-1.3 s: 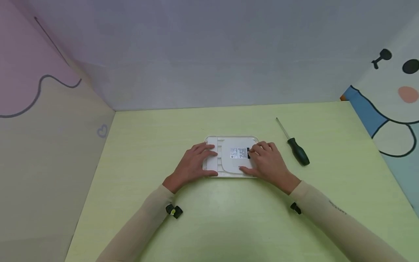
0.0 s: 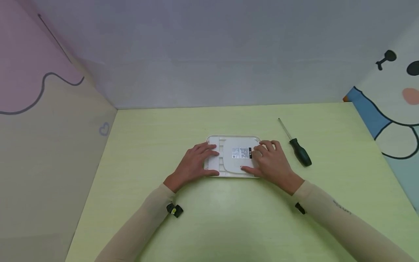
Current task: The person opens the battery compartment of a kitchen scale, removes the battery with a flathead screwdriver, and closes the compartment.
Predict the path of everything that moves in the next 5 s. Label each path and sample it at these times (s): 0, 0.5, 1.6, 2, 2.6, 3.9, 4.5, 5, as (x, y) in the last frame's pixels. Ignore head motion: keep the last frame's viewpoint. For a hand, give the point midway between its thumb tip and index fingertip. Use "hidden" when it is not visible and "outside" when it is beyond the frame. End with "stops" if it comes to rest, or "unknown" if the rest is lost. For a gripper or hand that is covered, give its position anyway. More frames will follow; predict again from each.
small white battery cover: hidden (241, 162) (241, 162) (242, 160) (241, 162) (243, 161) (266, 153) (295, 145)

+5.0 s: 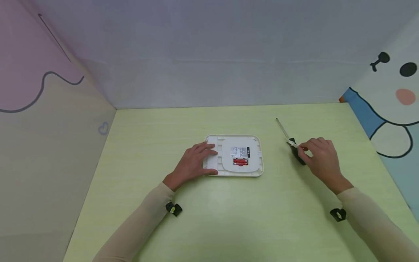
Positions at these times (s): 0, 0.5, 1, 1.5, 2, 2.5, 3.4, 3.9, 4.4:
small white battery cover: (293, 144) (313, 147) (311, 152) (309, 151) (309, 150) (306, 149) hidden hidden hidden
right hand: (300, 148) (321, 154) (318, 159) (314, 160) (315, 158) (310, 152) (297, 153) (297, 152) (296, 147)

